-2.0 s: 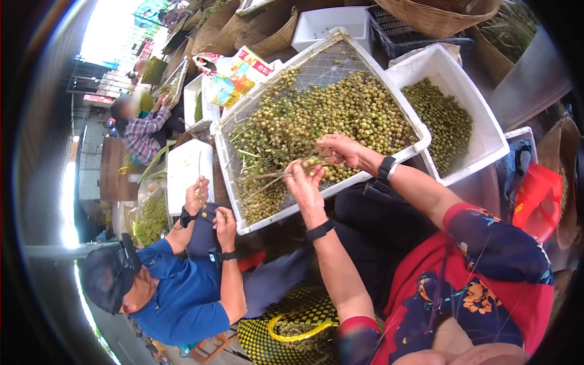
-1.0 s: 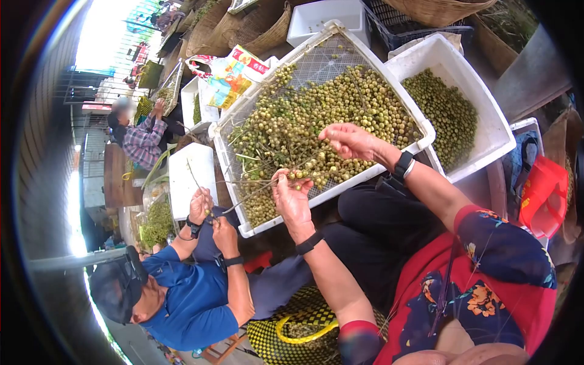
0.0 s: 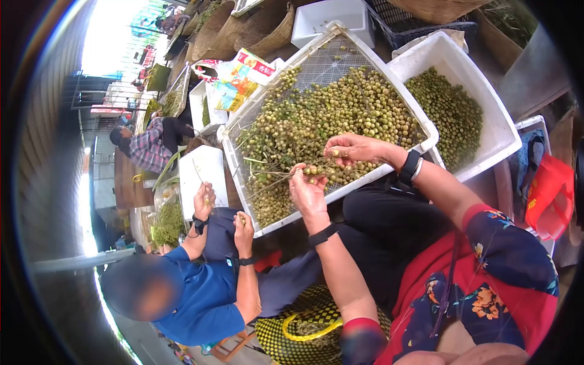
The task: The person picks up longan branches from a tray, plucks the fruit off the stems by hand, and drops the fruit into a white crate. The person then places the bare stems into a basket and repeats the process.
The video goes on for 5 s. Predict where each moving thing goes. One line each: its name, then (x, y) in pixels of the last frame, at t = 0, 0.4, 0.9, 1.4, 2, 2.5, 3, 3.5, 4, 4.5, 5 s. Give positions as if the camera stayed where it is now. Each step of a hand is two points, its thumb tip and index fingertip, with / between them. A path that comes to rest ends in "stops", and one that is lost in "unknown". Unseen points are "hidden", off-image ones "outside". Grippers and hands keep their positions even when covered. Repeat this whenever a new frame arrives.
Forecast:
forked longan branch: (301, 172) (288, 176) (293, 176) (288, 180) (296, 177) (285, 180) (294, 177) (292, 176) (302, 169) (307, 168) (314, 167)
left hand: (296, 170)/(301, 164) (279, 178)/(283, 173) (283, 178)/(287, 171) (276, 183)/(280, 177) (286, 178)/(291, 171) (275, 186)/(279, 178) (283, 178)/(288, 170) (290, 173)/(293, 165) (303, 164)/(306, 159) (309, 164)/(313, 161) (310, 164)/(314, 162)
right hand: (329, 153)/(328, 160) (342, 144)/(330, 137) (325, 161)/(319, 164) (338, 141)/(333, 133) (317, 165)/(314, 164) (331, 151)/(329, 147) (319, 172)/(322, 171) (333, 139)/(335, 146) (326, 168)/(319, 161) (328, 172)/(326, 165) (334, 157)/(328, 161)

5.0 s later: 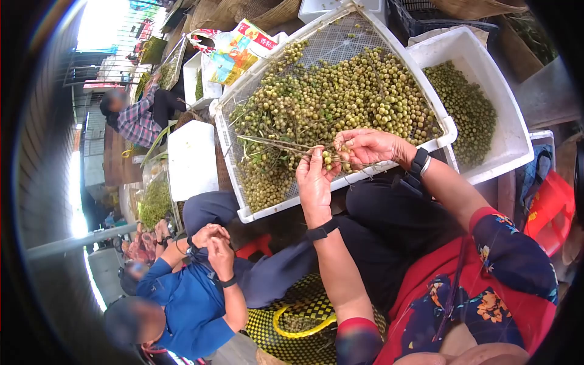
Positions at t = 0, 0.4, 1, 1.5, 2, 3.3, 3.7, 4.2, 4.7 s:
forked longan branch: (321, 153) (316, 152) (315, 152) (311, 152) (312, 149) (322, 182) (320, 209) (308, 228) (308, 234)
left hand: (317, 150)/(321, 147) (328, 145)/(329, 148) (314, 148)/(317, 147) (303, 149)/(306, 148) (307, 145)/(310, 144) (291, 177)/(305, 172) (289, 201)/(304, 198) (274, 217)/(284, 220) (288, 214)/(303, 225)
right hand: (347, 144)/(339, 148) (328, 147)/(336, 158) (343, 137)/(341, 139) (334, 160)/(337, 151) (340, 152)/(340, 146) (357, 169)/(340, 161) (350, 198)/(341, 197) (351, 228)/(342, 219) (327, 215)/(330, 213)

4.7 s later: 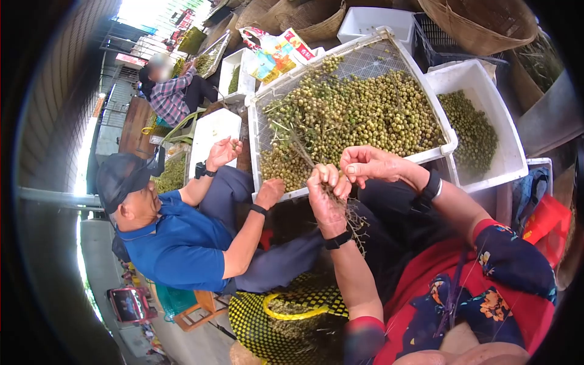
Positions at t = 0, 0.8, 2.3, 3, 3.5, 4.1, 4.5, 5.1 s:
forked longan branch: (328, 189) (355, 151) (356, 140) (359, 154) (303, 253) (333, 271) hidden hidden
left hand: (315, 169)/(325, 180) (342, 144)/(351, 141) (366, 133)/(365, 135) (365, 147)/(367, 144) (306, 252)/(305, 249) (342, 272)/(337, 274) (343, 263)/(337, 258) (359, 190)/(360, 184)
right hand: (348, 171)/(349, 174) (452, 128)/(451, 124) (390, 147)/(388, 140) (382, 157)/(383, 149) (460, 107)/(460, 106) (441, 122)/(439, 120) (391, 146)/(393, 143) (392, 105)/(399, 98)

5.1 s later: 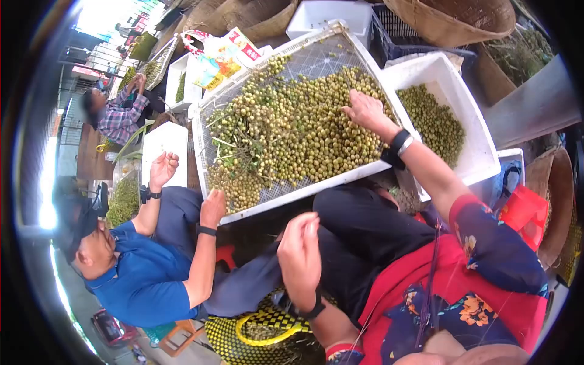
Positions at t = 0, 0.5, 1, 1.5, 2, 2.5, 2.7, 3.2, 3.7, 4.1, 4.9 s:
longan branch with dense green cluster: hidden (335, 124) (328, 139) (329, 147) (332, 143) (337, 139) (341, 139) (343, 136) (356, 135) (358, 144) (358, 154)
left hand: (311, 224)/(312, 215) (327, 131)/(316, 124) (307, 139)/(314, 137) (314, 138)/(317, 136) (318, 134)/(322, 134) (322, 139)/(323, 137) (331, 140)/(331, 138) (325, 137)/(326, 133) (335, 136)/(336, 129) (335, 140)/(339, 133) (338, 148)/(342, 142)
right hand: (346, 108)/(354, 100) (342, 126)/(339, 111) (351, 116)/(344, 119) (350, 127)/(341, 132) (354, 122)/(353, 126) (355, 142)/(351, 155) (355, 145)/(357, 156) (429, 119)/(429, 126) (372, 148)/(368, 158) (398, 150)/(393, 154) (416, 120)/(412, 123)

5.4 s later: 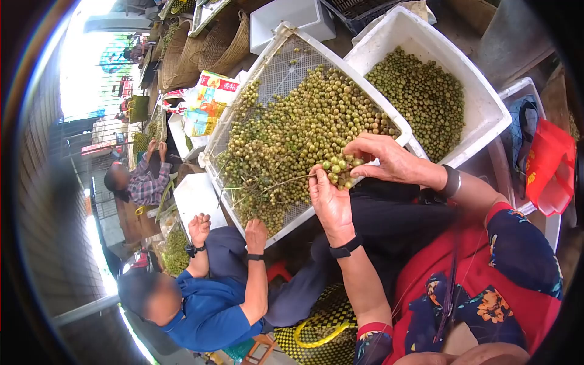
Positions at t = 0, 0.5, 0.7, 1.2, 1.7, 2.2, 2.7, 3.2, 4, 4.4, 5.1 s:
longan branch with dense green cluster: (334, 171) (329, 178) (330, 181) (336, 178) (338, 179) (323, 181) (315, 179) (309, 181) stops
left hand: (315, 173)/(318, 165) (313, 175)/(316, 171) (315, 175)/(320, 172) (317, 175)/(324, 171) (318, 176)/(324, 171) (309, 179)/(312, 174) (306, 179)/(309, 176) (296, 186)/(301, 181) (298, 187)/(300, 180) (303, 187)/(304, 179) (298, 194)/(300, 186)
right hand: (357, 166)/(354, 153) (350, 157)/(349, 157) (342, 178)/(338, 166) (342, 151)/(342, 154) (337, 166)/(345, 170) (336, 174)/(338, 180) (323, 183)/(318, 171) (327, 161)/(329, 170) (321, 171)/(323, 183) (321, 183)/(320, 189) (415, 95)/(412, 100)

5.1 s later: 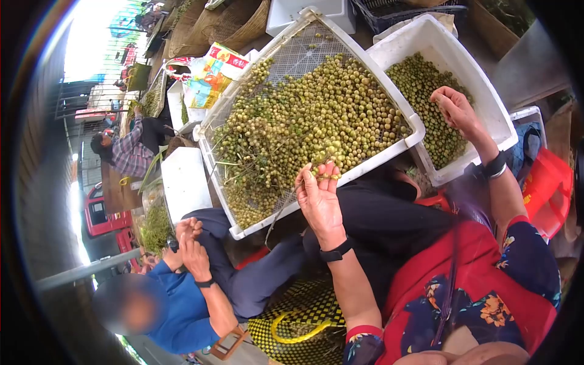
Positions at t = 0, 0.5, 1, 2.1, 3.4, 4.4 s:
longan branch with dense green cluster: (321, 162) (332, 170) (324, 180) hidden hidden hidden
small green longan fruit: hidden hidden hidden (437, 97) (460, 131) hidden
left hand: (306, 174)/(309, 166) (310, 181)/(314, 174) (302, 192)/(308, 181) (436, 127)/(436, 122) (461, 137)/(459, 135) (448, 143)/(451, 147)
right hand: (437, 96)/(433, 101) (402, 62)/(391, 69) (424, 81)/(420, 78) (441, 102)/(437, 97) (465, 124)/(459, 117) (421, 116)/(416, 112)

